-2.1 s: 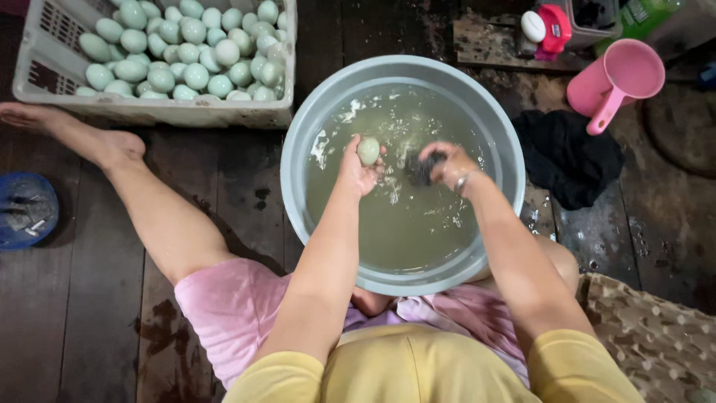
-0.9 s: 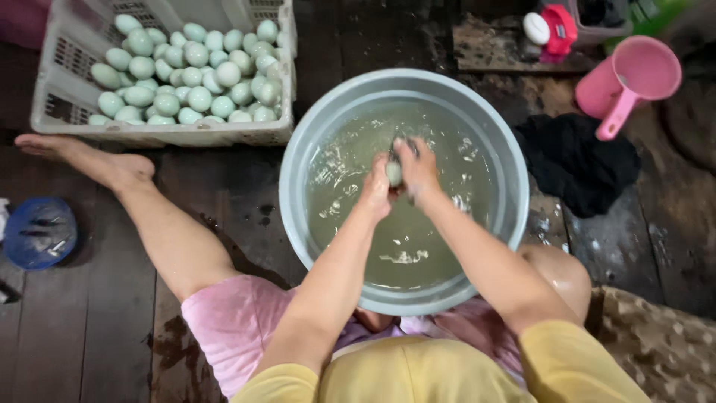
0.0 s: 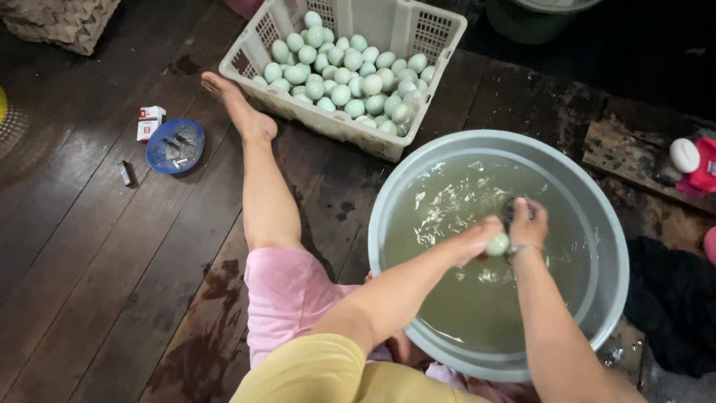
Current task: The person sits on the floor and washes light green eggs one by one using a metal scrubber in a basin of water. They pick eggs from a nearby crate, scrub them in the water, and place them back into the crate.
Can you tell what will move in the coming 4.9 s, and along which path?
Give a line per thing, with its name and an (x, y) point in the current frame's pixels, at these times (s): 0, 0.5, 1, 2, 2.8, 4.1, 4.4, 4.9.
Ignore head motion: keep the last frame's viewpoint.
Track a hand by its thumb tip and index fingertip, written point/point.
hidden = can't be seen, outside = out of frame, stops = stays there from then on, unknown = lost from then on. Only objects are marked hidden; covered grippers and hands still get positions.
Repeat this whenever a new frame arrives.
metal scrubber: (515, 212) (514, 224) (499, 214) (512, 209) (512, 225) (513, 206) (510, 212) (525, 210)
light green egg: (497, 243) (476, 213) hidden hidden (477, 217) (486, 230) (491, 224) (491, 227)
left hand: (501, 224)/(507, 235) (470, 194)/(476, 203) (492, 196)/(499, 204) (504, 202)/(493, 197) (483, 198)/(485, 214) (497, 207)/(498, 229) (492, 197)/(505, 230) (496, 205)/(503, 222)
right hand: (514, 198)/(524, 201) (498, 231)/(520, 214) (485, 212)/(510, 202) (495, 206)/(523, 200) (500, 237)/(511, 224) (493, 211)/(519, 204) (498, 229)/(525, 208) (508, 205)/(518, 210)

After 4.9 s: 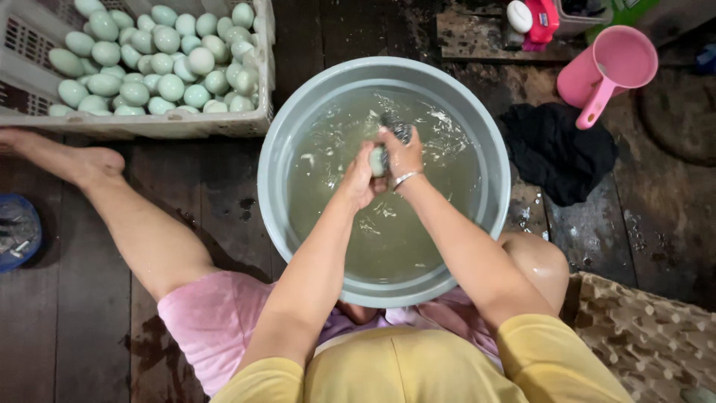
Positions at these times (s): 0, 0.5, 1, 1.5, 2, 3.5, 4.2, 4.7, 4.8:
metal scrubber: (397, 131) (377, 145) (399, 126) (399, 128) (374, 148) (396, 135) (392, 130) (394, 132) (374, 150)
left hand: (372, 137)/(386, 150) (368, 138)/(388, 151) (380, 141)/(388, 159) (358, 141)/(375, 156) (370, 139)/(386, 153) (361, 135)/(375, 151) (382, 149)/(385, 156) (357, 134)/(361, 146) (359, 137)/(366, 145)
right hand: (380, 134)/(393, 133) (385, 136)/(398, 131) (384, 133)/(400, 129) (387, 131)/(405, 133) (357, 150)/(374, 139) (378, 140)/(402, 136) (382, 141)/(398, 127) (385, 134)/(399, 130) (356, 158)/(376, 136)

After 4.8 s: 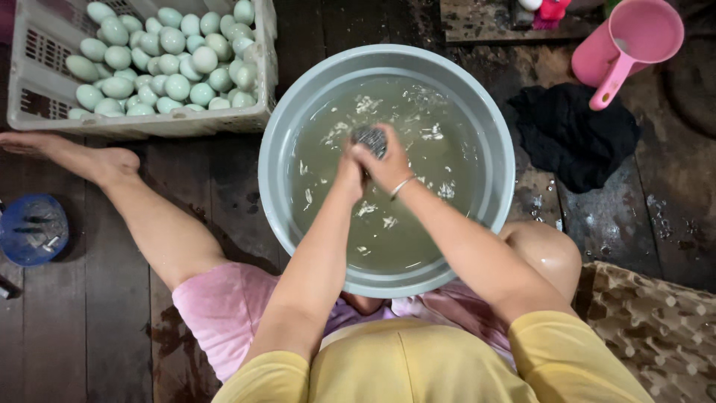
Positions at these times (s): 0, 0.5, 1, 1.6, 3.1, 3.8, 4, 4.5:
metal scrubber: (370, 141) (389, 119) (386, 117) (400, 117) (393, 130) (390, 130) (398, 127) (405, 173)
light green egg: (367, 148) (379, 154) (378, 154) (389, 162) (276, 67) (218, 73) (217, 75) (214, 82)
left hand: (356, 128)/(365, 137) (372, 134)/(379, 134) (366, 133)/(374, 135) (382, 141)/(376, 136) (292, 79)/(280, 58) (228, 86)/(209, 70) (210, 56)/(197, 38) (362, 189)/(356, 164)
right hand: (351, 150)/(372, 127) (369, 125)/(385, 119) (362, 124)/(376, 121) (386, 122)/(405, 120) (383, 141)/(399, 120) (391, 142)/(394, 120) (395, 142)/(402, 118) (396, 165)/(400, 156)

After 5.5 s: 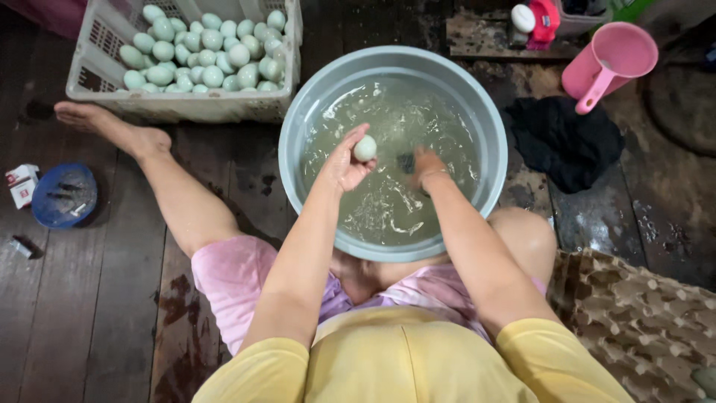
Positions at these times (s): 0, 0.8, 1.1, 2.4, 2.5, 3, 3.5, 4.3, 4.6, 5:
metal scrubber: (407, 162) (388, 102) (378, 120) (383, 122) (380, 120) (402, 112) (400, 116) (378, 122) (375, 126) (404, 113)
light green egg: (365, 148) (375, 136) hidden (367, 140) (369, 141) (379, 145) (369, 134) (373, 137) stops
left hand: (364, 130)/(365, 124) (374, 112)/(381, 125) (364, 125)/(372, 130) (366, 122)/(376, 129) (363, 124)/(374, 132) (376, 126)/(388, 133) (358, 116)/(360, 129) (364, 119)/(380, 126) (353, 120)/(376, 127) (360, 120)/(380, 128)
right hand: (404, 187)/(415, 155) (371, 113)/(390, 103) (360, 124)/(381, 109) (373, 122)/(397, 107) (367, 122)/(388, 105) (388, 118)/(406, 104) (389, 113)/(405, 102) (366, 125)/(385, 109) (361, 134)/(378, 112) (389, 126)/(409, 105)

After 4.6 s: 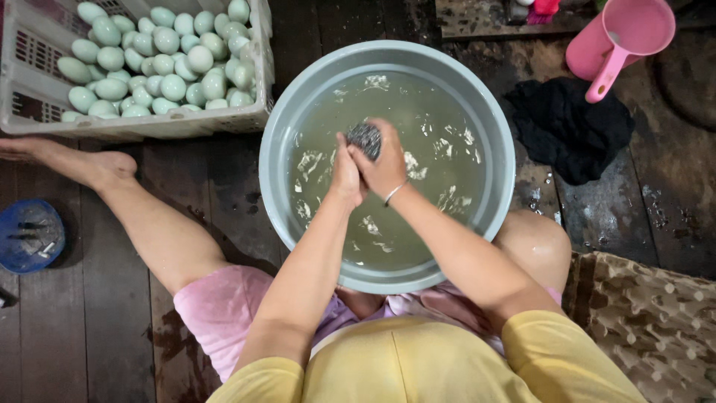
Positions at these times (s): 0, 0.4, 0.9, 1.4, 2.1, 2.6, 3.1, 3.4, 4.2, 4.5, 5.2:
metal scrubber: (365, 140) (395, 117) (368, 139) (385, 123) (397, 133) (377, 126) (393, 120) (396, 129) (383, 123) (382, 122) (395, 119)
light green egg: (365, 151) (368, 152) (367, 154) (365, 155) (363, 150) (364, 157) (376, 163) (356, 156) (370, 165) (371, 168) (356, 154)
left hand: (339, 132)/(366, 135) (347, 133)/(370, 140) (355, 139)/(367, 142) (355, 140)/(370, 146) (353, 135)/(364, 133) (355, 138)/(360, 148) (371, 142)/(380, 157) (345, 139)/(361, 139) (360, 141)/(370, 151) (362, 141)/(374, 151) (343, 136)/(366, 149)
right hand: (349, 151)/(367, 124) (380, 133)/(401, 106) (347, 148)/(367, 125) (369, 127)/(385, 123) (386, 142)/(406, 128) (356, 130)/(372, 126) (373, 130)/(392, 122) (386, 142)/(405, 125) (367, 131)/(384, 117) (367, 132)/(385, 111) (383, 127)/(403, 118)

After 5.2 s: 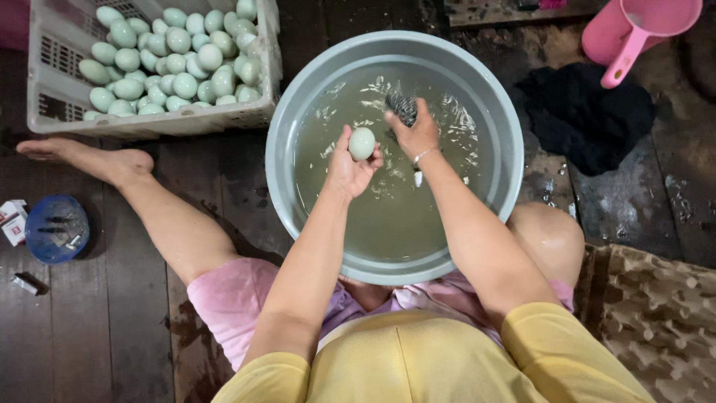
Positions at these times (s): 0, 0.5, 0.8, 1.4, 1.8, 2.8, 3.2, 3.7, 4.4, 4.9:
metal scrubber: (402, 109) (378, 123) (391, 111) (399, 124) (382, 114) (375, 124) (409, 131) (370, 132) (382, 131) (380, 129)
light green egg: (361, 143) (369, 147) (374, 150) (369, 147) (373, 152) (363, 151) (364, 153) (351, 141) (330, 121) (193, 68)
left hand: (349, 126)/(372, 138) (353, 124)/(374, 135) (364, 127)/(380, 136) (357, 129)/(377, 131) (360, 128)/(369, 132) (353, 126)/(371, 133) (359, 136)/(360, 145) (356, 138)/(367, 149) (351, 120)/(346, 114) (205, 75)/(182, 62)
right hand: (389, 116)/(409, 107) (358, 129)/(385, 103) (367, 120)/(388, 110) (388, 135)/(406, 118) (366, 119)/(379, 111) (354, 129)/(376, 110) (396, 145)/(413, 126) (350, 139)/(368, 124) (374, 146)/(394, 120) (371, 141)/(388, 121)

